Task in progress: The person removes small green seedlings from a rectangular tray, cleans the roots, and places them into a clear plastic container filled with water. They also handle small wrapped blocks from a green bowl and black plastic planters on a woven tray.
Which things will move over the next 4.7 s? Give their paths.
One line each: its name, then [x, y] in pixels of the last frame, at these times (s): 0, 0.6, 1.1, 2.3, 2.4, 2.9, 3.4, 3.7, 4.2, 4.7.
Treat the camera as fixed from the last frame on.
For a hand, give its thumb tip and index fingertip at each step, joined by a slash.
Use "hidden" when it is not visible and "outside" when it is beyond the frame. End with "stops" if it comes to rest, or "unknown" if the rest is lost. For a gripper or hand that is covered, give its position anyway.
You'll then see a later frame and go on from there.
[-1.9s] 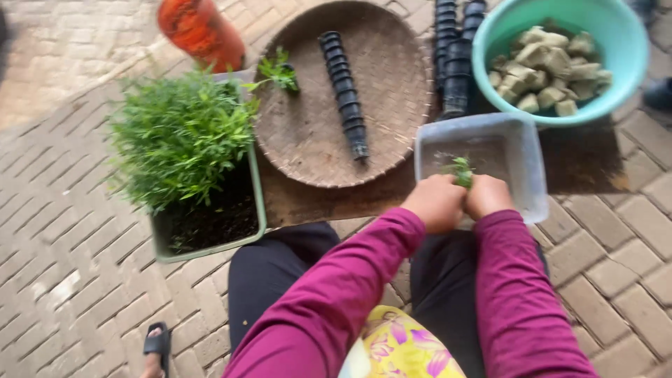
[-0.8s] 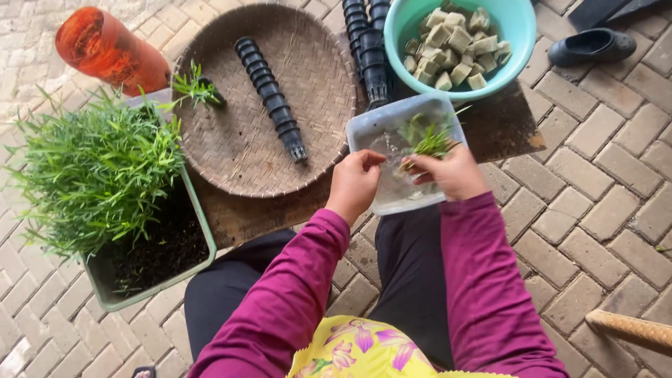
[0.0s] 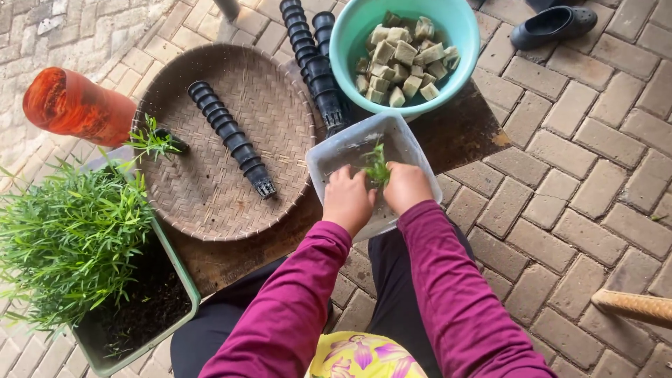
small bunch of green seedlings: [377, 168] [365, 185] [407, 146] [416, 155] [417, 157] [387, 168] [386, 172] [388, 174] [393, 174] [402, 168]
beige growing block: hidden hidden hidden [353, 112] [357, 144] [363, 180] [367, 185] [370, 191] stops
left hand: [373, 192]/[362, 176] [355, 134]/[354, 132] [363, 66]/[365, 67] [349, 106]/[348, 99] [350, 137]/[350, 130] [362, 186]/[359, 168] [366, 186]/[357, 178] [367, 184]/[363, 180] [363, 182]/[360, 179] [369, 186]/[363, 180]
right hand: [389, 182]/[385, 170] [389, 191]/[379, 180] [395, 155]/[390, 151] [398, 162]/[402, 157] [398, 164]/[401, 157] [374, 184]/[377, 174] [374, 189]/[374, 180] [375, 189]/[375, 180] [377, 188]/[379, 181] [387, 184]/[384, 179]

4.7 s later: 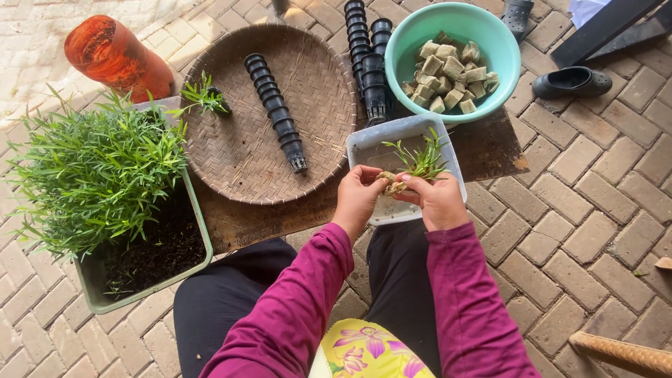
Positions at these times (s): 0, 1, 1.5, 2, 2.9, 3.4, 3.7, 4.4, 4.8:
small bunch of green seedlings: [421, 166] [404, 160] [394, 153] [396, 155] [399, 155] [410, 159] [419, 167] [415, 171] [415, 172]
beige growing block: [391, 183] [381, 176] [376, 173] [376, 173] [382, 170] [389, 176] [397, 181] [397, 187] [397, 188]
stack of black net pots: [274, 108] [274, 108] [274, 108] [274, 108] [274, 108] [274, 108] [274, 108] [277, 111] [278, 123]
left hand: [385, 179]/[380, 172] [386, 180]/[378, 167] [383, 175]/[371, 165] [382, 177]/[370, 166] [381, 173]/[376, 164] [387, 181]/[379, 162] [389, 190]/[381, 169] [310, 166]/[275, 153] [310, 181]/[282, 167]
right hand: [406, 176]/[403, 172] [398, 179]/[399, 170] [387, 176]/[395, 176] [388, 183]/[396, 181] [389, 179]/[402, 172] [390, 184]/[397, 169] [399, 182]/[401, 175] [394, 187]/[403, 183] [394, 189]/[404, 185]

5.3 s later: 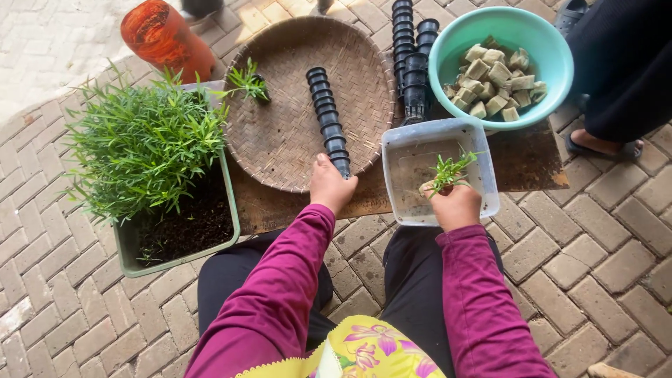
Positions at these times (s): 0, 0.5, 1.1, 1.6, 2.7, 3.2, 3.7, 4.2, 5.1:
small bunch of green seedlings: [448, 172] [446, 173] [447, 173] [490, 158] [523, 229] [472, 233] [459, 229] [461, 232] [279, 88]
beige growing block: [427, 188] [426, 189] [426, 188] [451, 166] [486, 234] hidden hidden hidden hidden
black plastic net pot: [341, 167] [338, 169] [338, 158] [320, 175] [467, 235] [453, 237] [453, 234] [453, 237] [300, 107]
stack of black net pots: [328, 116] [344, 116] [352, 102] [343, 118] stops
left hand: [351, 177]/[325, 158] [351, 174]/[325, 159] [344, 168]/[325, 140] [306, 147]/[295, 155] [466, 245]/[485, 205] [456, 246]/[470, 209] [455, 246]/[468, 207] [453, 252]/[467, 204] [295, 107]/[260, 75]
right hand: [424, 187]/[436, 185] [424, 188]/[436, 186] [423, 188]/[435, 185] [455, 164]/[457, 160] [486, 235]/[497, 226] [470, 243]/[474, 236] [476, 251]/[475, 238] [480, 257]/[475, 240] [497, 270]/[496, 258]

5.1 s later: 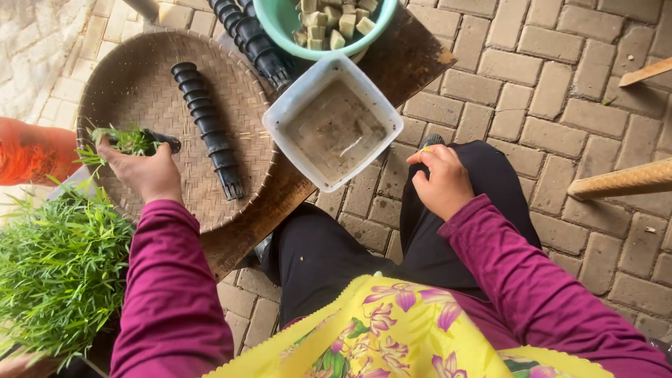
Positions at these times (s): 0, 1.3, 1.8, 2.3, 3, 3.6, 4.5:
small bunch of green seedlings: [130, 141] [145, 152] stops
small bunch of green seedlings: hidden hidden hidden hidden hidden [136, 289] [134, 313]
left hand: [161, 146]/[101, 143] [257, 154]/[246, 143] [143, 288]/[138, 292] [133, 297]/[136, 291] [147, 282]/[144, 282] [148, 279]/[137, 286] [139, 299]/[137, 303]
right hand: [422, 170]/[414, 161] [428, 155]/[425, 147] [428, 148]/[425, 143] [423, 154]/[421, 149] [417, 158]/[416, 153] [367, 188]/[367, 183] [377, 181]/[377, 174]

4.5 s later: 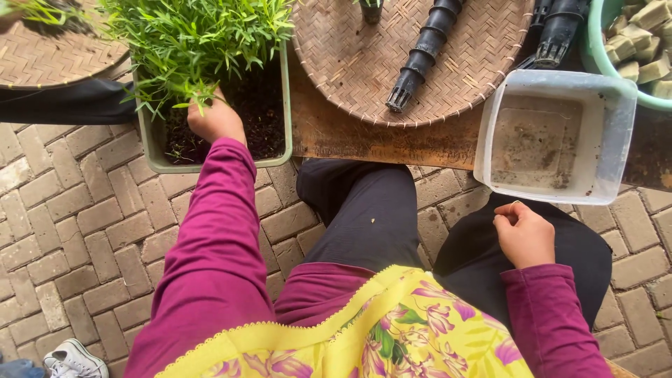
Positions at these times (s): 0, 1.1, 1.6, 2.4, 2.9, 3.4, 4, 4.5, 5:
small bunch of green seedlings: [200, 92] [215, 95] [209, 96] [199, 84] [210, 109] [214, 95] [308, 76] [530, 132] [520, 124]
left hand: [214, 86]/[209, 87] [225, 103]/[216, 107] [225, 104]/[218, 107] [210, 87]/[203, 88] [223, 95]/[217, 96] [221, 97]/[214, 100] [335, 74]/[335, 68] [534, 142]/[523, 137] [520, 139]/[517, 133]
right hand: [499, 216]/[501, 211] [500, 217]/[503, 214] [503, 222]/[505, 216] [505, 222]/[506, 216] [505, 222]/[508, 216] [512, 219]/[517, 214] [511, 226]/[512, 219] [564, 177]/[564, 169] [524, 165]/[533, 150]

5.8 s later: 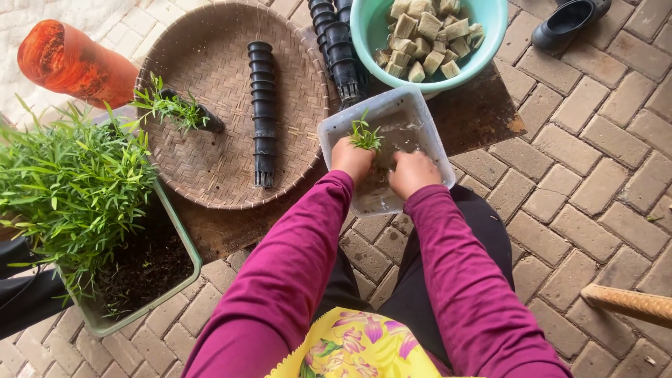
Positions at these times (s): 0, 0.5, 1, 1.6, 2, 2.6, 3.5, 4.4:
small bunch of green seedlings: [365, 138] [390, 134] [402, 132] [394, 155] [418, 134] [381, 133] [378, 147] [374, 142]
left hand: [373, 149]/[370, 147] [396, 142]/[382, 124] [378, 142]/[375, 128] [383, 174]/[381, 167] [393, 161]/[399, 153] [387, 154]/[385, 158] [385, 175]/[383, 174] [383, 159]/[379, 159]
right hand: [391, 174]/[396, 160] [396, 158]/[397, 145] [390, 152]/[395, 154] [407, 167]/[404, 165] [402, 148]/[404, 150] [396, 163]/[393, 149] [393, 171]/[394, 163] [383, 171]/[386, 161]

